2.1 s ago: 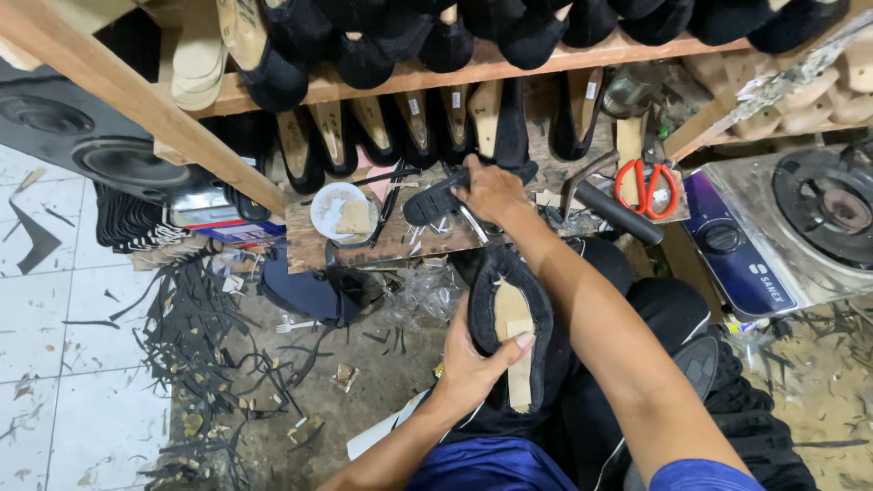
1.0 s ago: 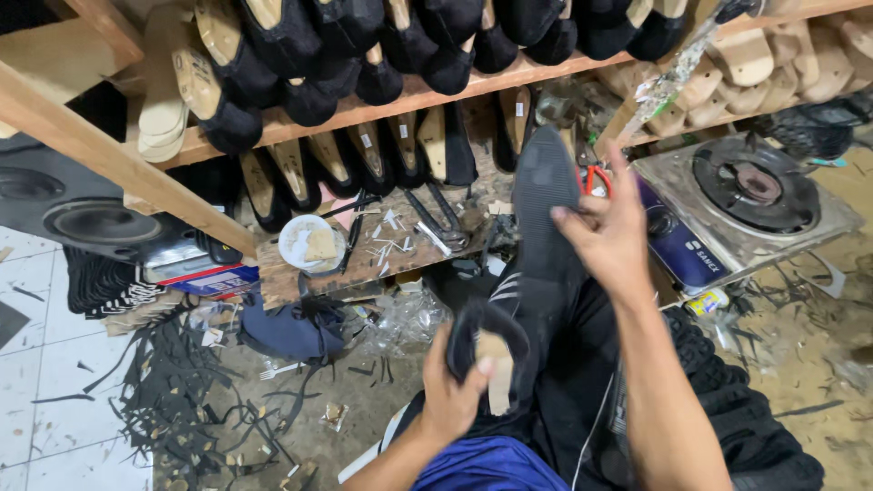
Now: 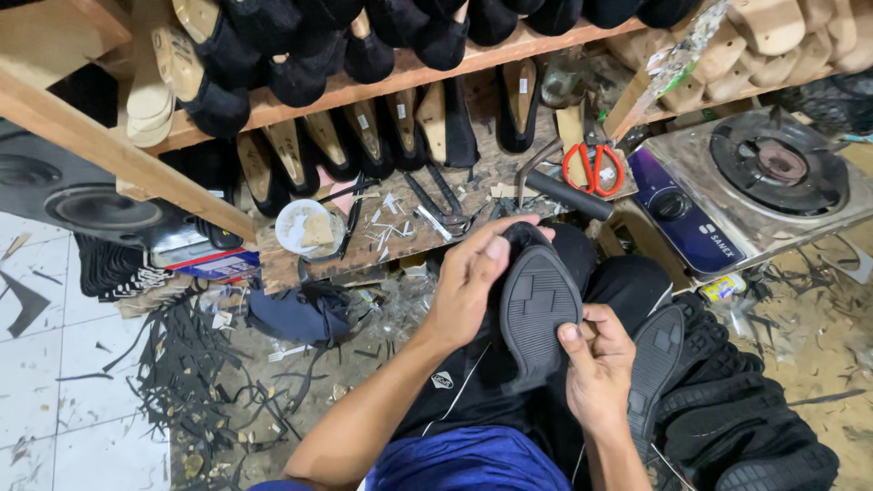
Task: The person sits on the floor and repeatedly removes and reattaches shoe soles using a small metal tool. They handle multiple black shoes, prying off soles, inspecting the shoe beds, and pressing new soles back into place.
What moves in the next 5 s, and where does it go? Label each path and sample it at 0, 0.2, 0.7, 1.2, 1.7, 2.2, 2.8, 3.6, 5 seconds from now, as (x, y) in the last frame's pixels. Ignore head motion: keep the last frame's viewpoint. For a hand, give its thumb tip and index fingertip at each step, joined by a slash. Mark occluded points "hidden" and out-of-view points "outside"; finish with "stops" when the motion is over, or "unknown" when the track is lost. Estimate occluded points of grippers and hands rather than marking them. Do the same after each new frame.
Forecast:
black shoe on wooden last: (518, 245) (508, 255) (510, 252) (514, 247) hidden hidden hidden (498, 247) (597, 282)
black rubber sole: (539, 316) (532, 322) (531, 321) (532, 312) (514, 277) (488, 258) (478, 255) (487, 266) (602, 336)
left hand: (506, 242)/(535, 218) (533, 264)/(534, 226) (536, 260)/(536, 226) (535, 255)/(536, 227) (496, 219)/(502, 201) (441, 185)/(453, 183) (419, 194)/(427, 187) (424, 199)/(443, 201) (624, 293)/(631, 268)
right hand: (564, 328)/(568, 315) (555, 319)/(559, 307) (555, 317)/(556, 302) (554, 313)/(556, 300) (512, 329)/(553, 296) (505, 330)/(535, 296) (504, 330)/(541, 294) (515, 329)/(531, 305) (569, 401)/(606, 352)

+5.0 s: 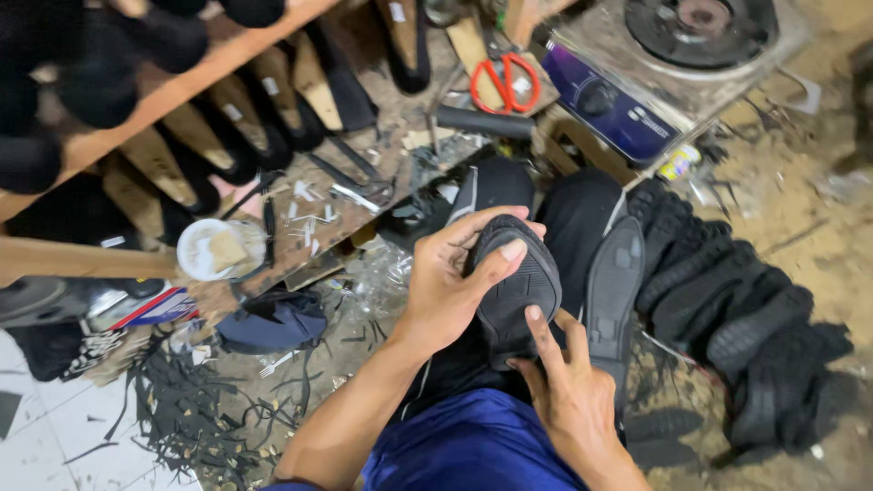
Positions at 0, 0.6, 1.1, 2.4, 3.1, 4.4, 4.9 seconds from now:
black shoe on wooden last: (499, 235) (530, 232) hidden hidden hidden hidden hidden
black rubber sole: (518, 293) (542, 285) (547, 304) (563, 299) (580, 264) (556, 322) (578, 246)
left hand: (517, 246)/(524, 212) (559, 227)/(558, 203) (574, 237)/(584, 218) (560, 342)/(608, 305) (600, 370)/(632, 341) (611, 319)/(619, 298) (581, 353)/(619, 321)
right hand: (513, 363)/(533, 304) (522, 363)/(558, 286) (526, 356)/(568, 274) (476, 309)/(464, 315) (496, 359)/(493, 348) (524, 295)/(513, 287) (516, 327)/(509, 319)

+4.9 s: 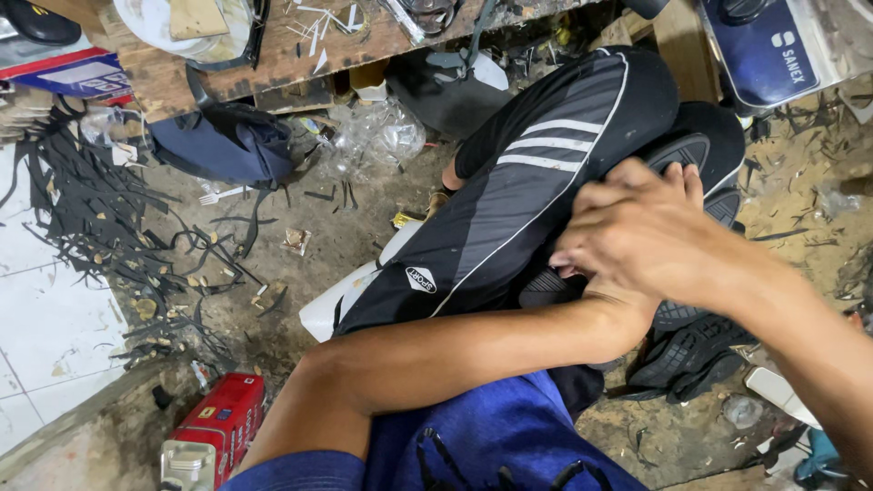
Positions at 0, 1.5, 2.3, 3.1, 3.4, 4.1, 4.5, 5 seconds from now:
black rubber sole: (641, 184) (765, 121) (730, 202) (670, 300) (643, 313) (630, 345) (628, 340) (633, 328)
left hand: (593, 295)/(642, 276) (705, 200)/(741, 158) (685, 220)/(736, 179) (635, 275)/(706, 242) (596, 289)/(690, 251) (561, 338)/(679, 287) (560, 335)/(679, 284) (566, 327)/(681, 271)
right hand: (578, 259)/(567, 246) (846, 54)/(830, 63) (836, 185)/(835, 187) (673, 351)/(687, 358) (603, 397)/(618, 398) (561, 445)/(579, 445) (570, 433)/(586, 438) (658, 372)/(666, 380)

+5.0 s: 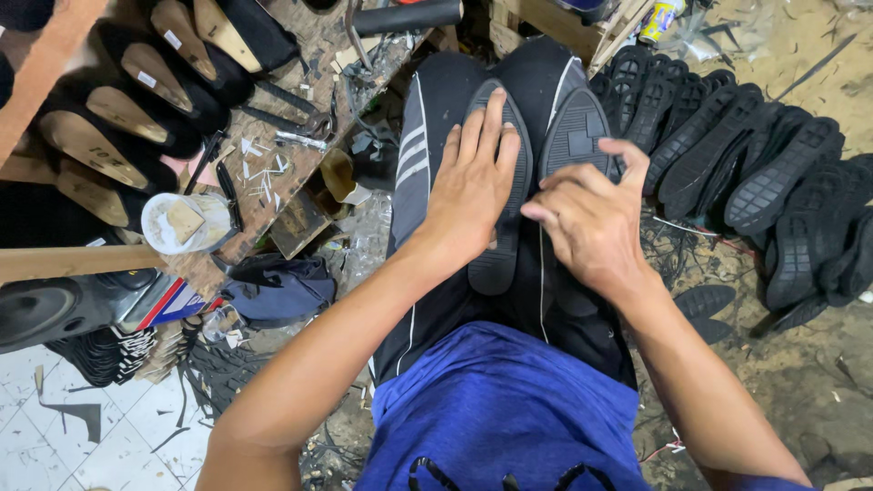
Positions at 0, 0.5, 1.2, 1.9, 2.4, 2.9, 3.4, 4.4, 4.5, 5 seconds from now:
black shoe on wooden last: hidden hidden hidden (469, 160) (349, 79) (311, 69) (316, 52) (322, 71) (320, 69) (304, 74)
black rubber sole: (501, 191) (501, 166) (494, 165) (479, 240) (554, 159) (531, 128) (531, 128) (539, 127) (537, 121) (372, 71)
left hand: (485, 231)/(506, 128) (479, 208)/(507, 107) (475, 200)/(498, 109) (446, 131)/(457, 115) (275, 22)/(297, 0) (226, 10)/outside outside (261, 17)/(260, 8) (264, 20)/(259, 4) (248, 55)/(260, 17)
right hand: (527, 208)/(540, 210) (530, 60)/(531, 74) (515, 213)/(519, 213) (478, 277)/(483, 255) (561, 167)/(597, 107) (587, 78)/(585, 66) (454, 118)/(448, 87) (524, 158)/(577, 110) (525, 152)/(576, 104) (379, 142)/(411, 61)

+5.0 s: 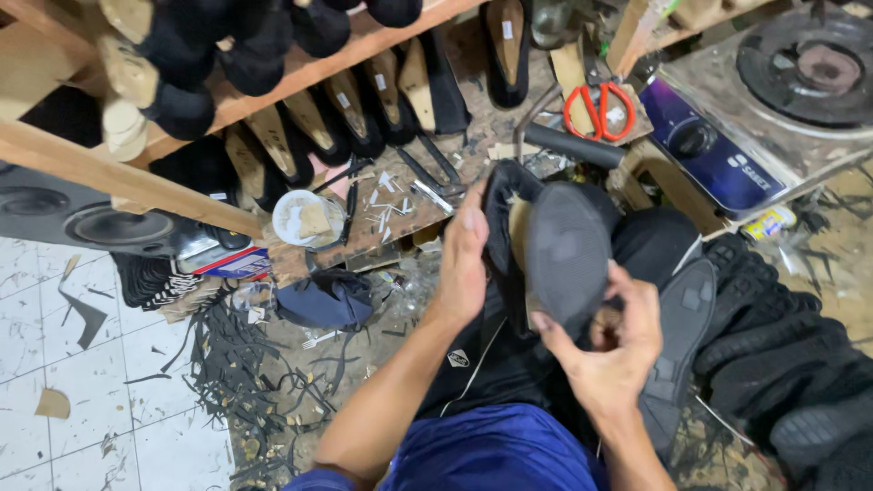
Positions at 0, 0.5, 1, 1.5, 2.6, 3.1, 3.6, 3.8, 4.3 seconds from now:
black shoe on wooden last: (507, 239) (502, 217) (482, 228) (473, 255) (477, 263) (478, 249) (478, 252) (478, 256) (491, 273)
black rubber sole: (567, 266) (528, 271) (484, 260) (461, 269) (453, 276) (466, 267) (493, 232) (492, 236) (497, 246)
left hand: (478, 214)/(491, 175) (527, 233)/(519, 207) (448, 212)/(455, 198) (386, 222)/(409, 210) (388, 220)/(407, 204) (396, 213)/(418, 205) (445, 184)/(442, 175) (449, 189)/(433, 179) (475, 213)/(452, 193)
right hand: (541, 317)/(604, 274) (510, 316)/(572, 264) (495, 318)/(541, 271) (503, 328)/(511, 297) (502, 325)/(508, 313) (511, 327)/(523, 308) (544, 304)/(558, 270) (542, 307)/(557, 275) (537, 322)/(554, 290)

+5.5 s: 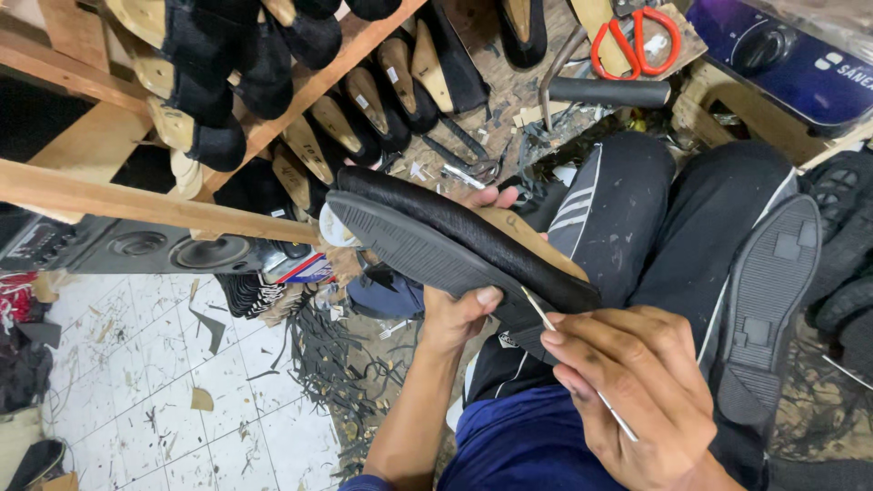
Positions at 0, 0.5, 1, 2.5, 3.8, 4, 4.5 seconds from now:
black shoe on wooden last: (471, 235) (462, 244) (452, 244) (465, 252) (476, 233) (487, 223) (469, 207)
black rubber sole: (436, 270) (432, 279) (427, 282) (437, 286) (465, 275) (481, 269) (542, 243)
thin metal tool: (578, 363) (563, 364) (597, 370) (598, 389) hidden hidden hidden
left hand: (500, 289)/(487, 195) (517, 315)/(496, 212) (508, 305)/(480, 204) (519, 324)/(486, 213) (523, 308)/(495, 211) (531, 310)/(500, 220) (447, 223)/(484, 193)
right hand: (550, 357)/(556, 331) (534, 360)/(539, 333) (569, 350)/(566, 339) (566, 376)/(573, 360) (546, 345)/(594, 321) (553, 334)/(587, 302) (595, 284)/(580, 255)

